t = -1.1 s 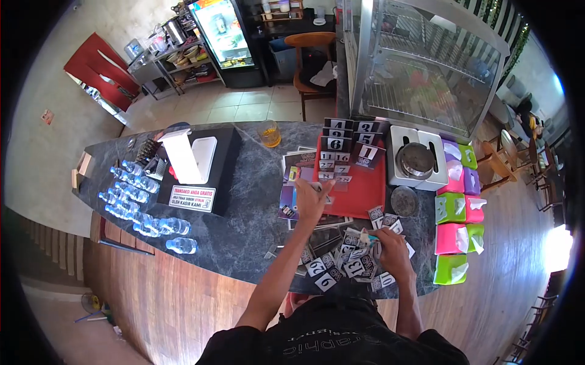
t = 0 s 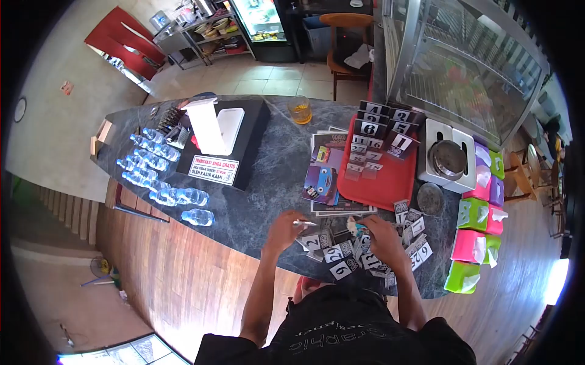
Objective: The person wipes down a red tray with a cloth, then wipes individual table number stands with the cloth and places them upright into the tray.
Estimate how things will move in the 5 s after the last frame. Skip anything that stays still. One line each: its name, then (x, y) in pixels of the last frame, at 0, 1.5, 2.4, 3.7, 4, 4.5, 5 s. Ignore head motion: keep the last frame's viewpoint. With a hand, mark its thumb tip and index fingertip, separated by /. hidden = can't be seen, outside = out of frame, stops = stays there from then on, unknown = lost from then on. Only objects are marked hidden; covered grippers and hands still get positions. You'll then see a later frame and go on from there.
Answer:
beige and teal cloth: (356, 227) (324, 233) (334, 223) (337, 233) (352, 211) (410, 226) (400, 228)
table number stand 26: (304, 224) (291, 233) (295, 226) (321, 216) (344, 186) (374, 182) (372, 176)
left hand: (304, 229)/(305, 222) (288, 231)/(295, 203) (279, 210)/(283, 207) (317, 228)/(318, 206) (342, 204)/(338, 186) (380, 187)/(365, 178) (373, 210)/(360, 197)
right hand: (374, 233)/(362, 222) (339, 243)/(323, 233) (349, 227)/(341, 213) (353, 239)/(333, 226) (374, 226)/(359, 208) (420, 239)/(415, 227) (412, 239)/(407, 229)

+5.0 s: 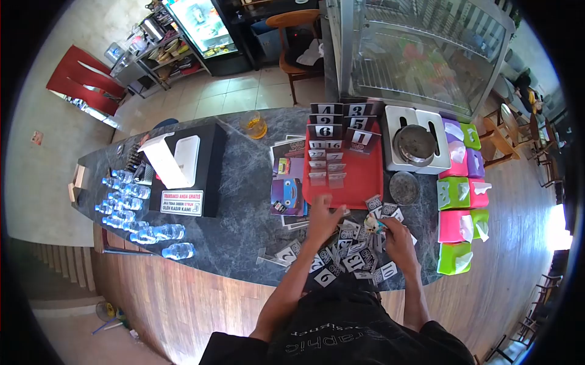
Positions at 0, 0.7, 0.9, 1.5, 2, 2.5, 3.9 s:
beige and teal cloth: (374, 223) (297, 239) (304, 238) (266, 250) (259, 253) (310, 225) (280, 257)
table number stand 14: (270, 257) (264, 245) (262, 241) (250, 230) (244, 237) (255, 240) (258, 246)
left hand: (342, 208)/(327, 196) (275, 259)/(274, 253) (258, 246)/(252, 241) (235, 236)/(241, 233) (229, 242)/(238, 238) (235, 243)/(244, 240) (247, 256)/(245, 226)
right hand: (389, 232)/(382, 222) (316, 240)/(303, 234) (322, 239)/(310, 233) (287, 262)/(266, 253) (277, 261)/(255, 252) (321, 223)/(310, 218) (300, 259)/(280, 256)

